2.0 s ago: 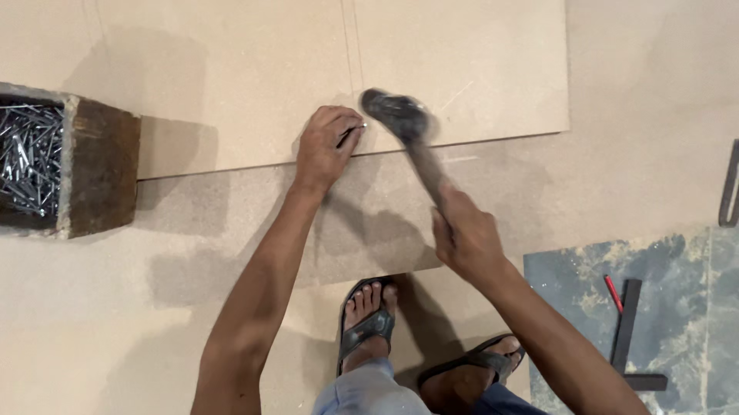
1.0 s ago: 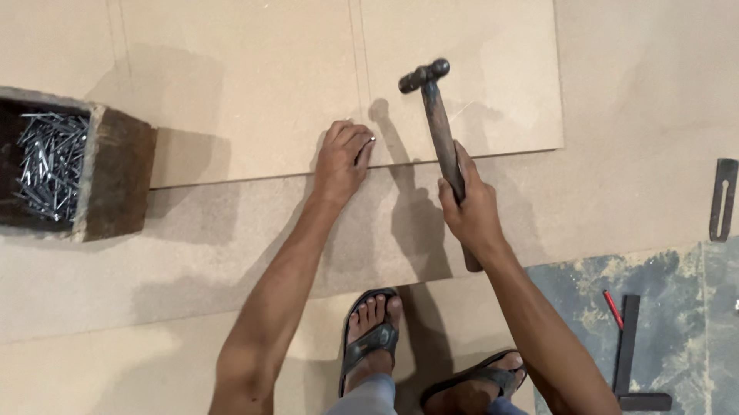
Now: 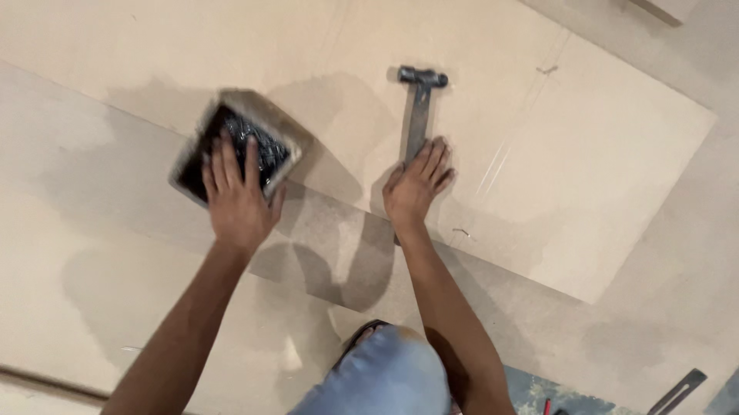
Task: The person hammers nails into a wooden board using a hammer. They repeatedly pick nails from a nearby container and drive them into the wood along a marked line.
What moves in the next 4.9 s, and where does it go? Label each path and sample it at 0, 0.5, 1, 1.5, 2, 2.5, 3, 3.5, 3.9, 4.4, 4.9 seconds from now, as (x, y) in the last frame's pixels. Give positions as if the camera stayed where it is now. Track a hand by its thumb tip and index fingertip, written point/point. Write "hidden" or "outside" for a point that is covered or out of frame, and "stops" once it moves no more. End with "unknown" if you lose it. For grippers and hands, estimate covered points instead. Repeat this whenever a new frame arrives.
ball-peen hammer with wooden handle: (416, 136) (407, 212) (401, 220) (387, 208) (332, 205) (324, 191) stops
wooden box of nails: (240, 150) (133, 161) (69, 208) outside stops
steel nail: hidden hidden hidden hidden (244, 161) (261, 140) (264, 133) stops
left hand: (283, 184)/(248, 139) (198, 181)/(150, 136) (146, 166)/(115, 137) (112, 156)/(111, 154) (230, 171)/(234, 162) (260, 141)/(260, 134) (262, 138)/(263, 131) (263, 139)/(267, 131) (258, 141)/(259, 134) (258, 142)/(259, 134) (263, 141)/(266, 134)
right hand: (402, 166)/(430, 141) (394, 243)/(425, 218) (380, 250)/(416, 229) (367, 241)/(402, 218) (322, 232)/(340, 206) (317, 215)/(322, 196) (318, 211)/(322, 198) (318, 207)/(323, 191) (313, 209)/(317, 195) stops

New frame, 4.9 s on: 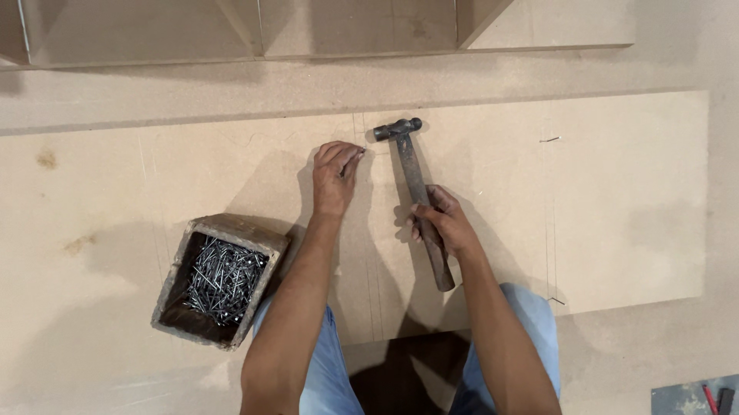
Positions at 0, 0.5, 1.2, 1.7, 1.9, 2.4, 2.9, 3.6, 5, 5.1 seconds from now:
right hand: (414, 207)/(414, 196) (415, 209)/(415, 199) (414, 209)/(416, 199) (416, 212)/(417, 200) (413, 208)/(413, 201) (432, 230)/(438, 186) (422, 229)/(431, 185) (417, 229)/(424, 186) (414, 232)/(424, 216) (416, 236)/(427, 218)

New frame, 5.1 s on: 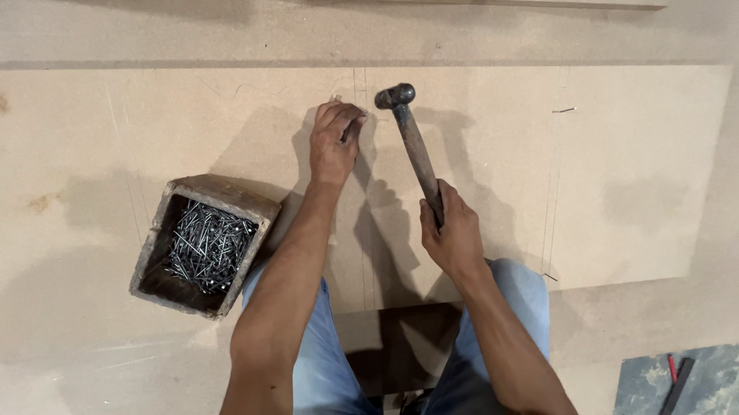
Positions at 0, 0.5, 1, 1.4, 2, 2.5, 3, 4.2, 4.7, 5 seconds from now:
ball-peen hammer with wooden handle: (419, 159) (419, 155) (424, 153) (421, 157) (401, 161) (401, 154) (398, 163) (435, 199) (434, 197) (429, 192)
steel nail: (364, 114) (361, 113) (366, 109) (364, 115) (359, 116) (355, 114) (354, 121) (410, 81) (410, 81) hidden
left hand: (359, 118)/(361, 112) (358, 121)/(359, 114) (362, 115)/(361, 109) (359, 117)/(359, 113) (358, 119)/(359, 112) (354, 121)/(353, 113) (349, 127)/(351, 120) (206, 208)/(201, 207) (229, 247)/(219, 256) (346, 239)/(349, 231)
right hand: (424, 204)/(435, 183) (425, 203)/(437, 178) (427, 204)/(442, 180) (425, 208)/(443, 183) (407, 200)/(421, 189) (408, 194)/(420, 184) (403, 202)/(416, 189) (415, 227)/(428, 210) (420, 212)/(437, 197) (410, 214)/(413, 204)

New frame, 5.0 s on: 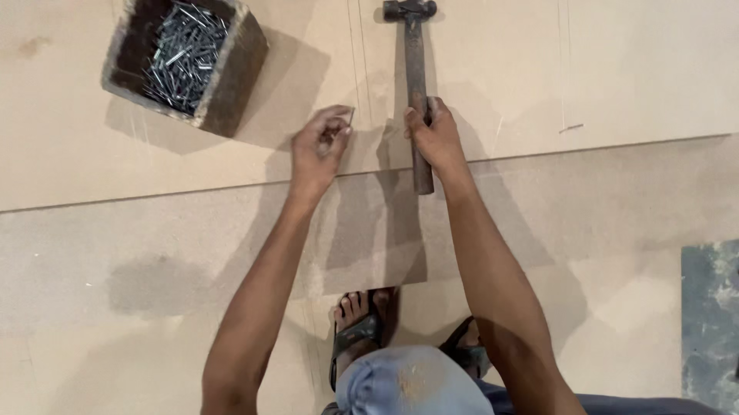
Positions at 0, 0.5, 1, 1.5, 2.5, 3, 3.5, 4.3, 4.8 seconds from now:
ball-peen hammer with wooden handle: (417, 83) (415, 92) (415, 103) stops
steel nail: (351, 118) (369, 124) (366, 123) (367, 123) (367, 123) (367, 125) stops
left hand: (348, 128)/(349, 117) (366, 130)/(363, 123) (364, 130)/(363, 123) (365, 130)/(363, 122) (365, 131)/(364, 123) (365, 132)/(364, 125) stops
right hand: (408, 110)/(411, 110) (405, 117)/(407, 115) (405, 125)/(409, 123) stops

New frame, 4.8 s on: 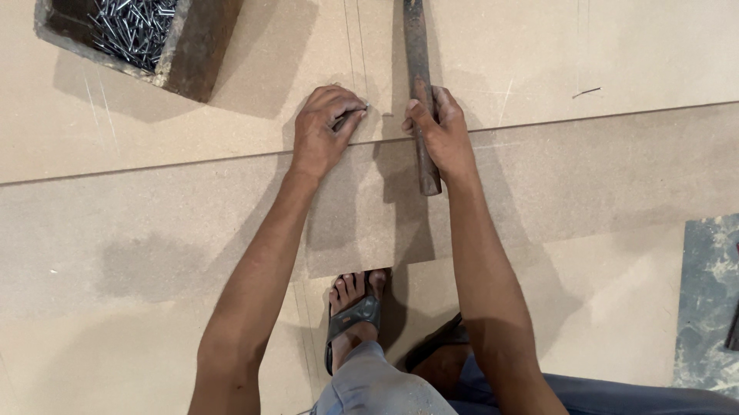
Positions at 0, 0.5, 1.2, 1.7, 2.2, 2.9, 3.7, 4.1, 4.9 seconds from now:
ball-peen hammer with wooden handle: (418, 75) (420, 74) (447, 135) (441, 144) (448, 146) (422, 155) (414, 164) (449, 180) (437, 152)
steel nail: (365, 108) (366, 109) (364, 118) (360, 119) (360, 125) (361, 126) (352, 127) (359, 125) (358, 124)
left hand: (363, 117)/(362, 108) (362, 118)/(361, 109) (360, 124)/(357, 112) (358, 124)/(357, 112) (356, 125)/(356, 115) (356, 129)/(355, 119) (355, 131)/(354, 122) (356, 129)/(356, 119) (353, 126)/(356, 116)
right hand: (409, 102)/(411, 97) (412, 102)/(412, 96) (465, 182)/(478, 159) (460, 193)/(472, 168) (463, 201)/(481, 173) (444, 198)/(460, 179) (435, 204)/(450, 189) (447, 213)/(460, 193) (436, 196)/(446, 178)

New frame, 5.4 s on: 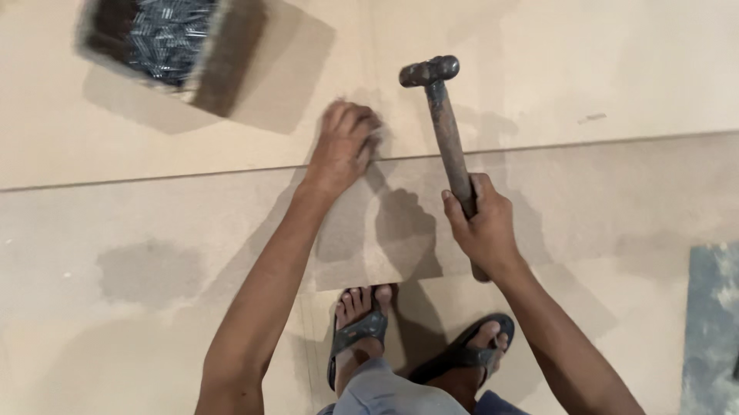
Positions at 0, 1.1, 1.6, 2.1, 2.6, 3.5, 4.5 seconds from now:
ball-peen hammer with wooden handle: (450, 150) (467, 26) (469, 99) (522, 50) (569, 0) (539, 126) (539, 126)
wooden box of nails: (171, 38) (216, 36) (239, 130) (249, 127) (302, 148) stops
left hand: (376, 145)/(375, 127) (267, 81)/(238, 112) (288, 160)/(269, 181) (259, 110)/(250, 100) (301, 99)/(301, 93) (319, 101)/(317, 88) (298, 115)/(298, 108)
right hand: (444, 189)/(459, 181) (443, 75)/(481, 35) (453, 140)/(485, 103) (490, 93)/(545, 42) (524, 70)/(575, 17) outside outside

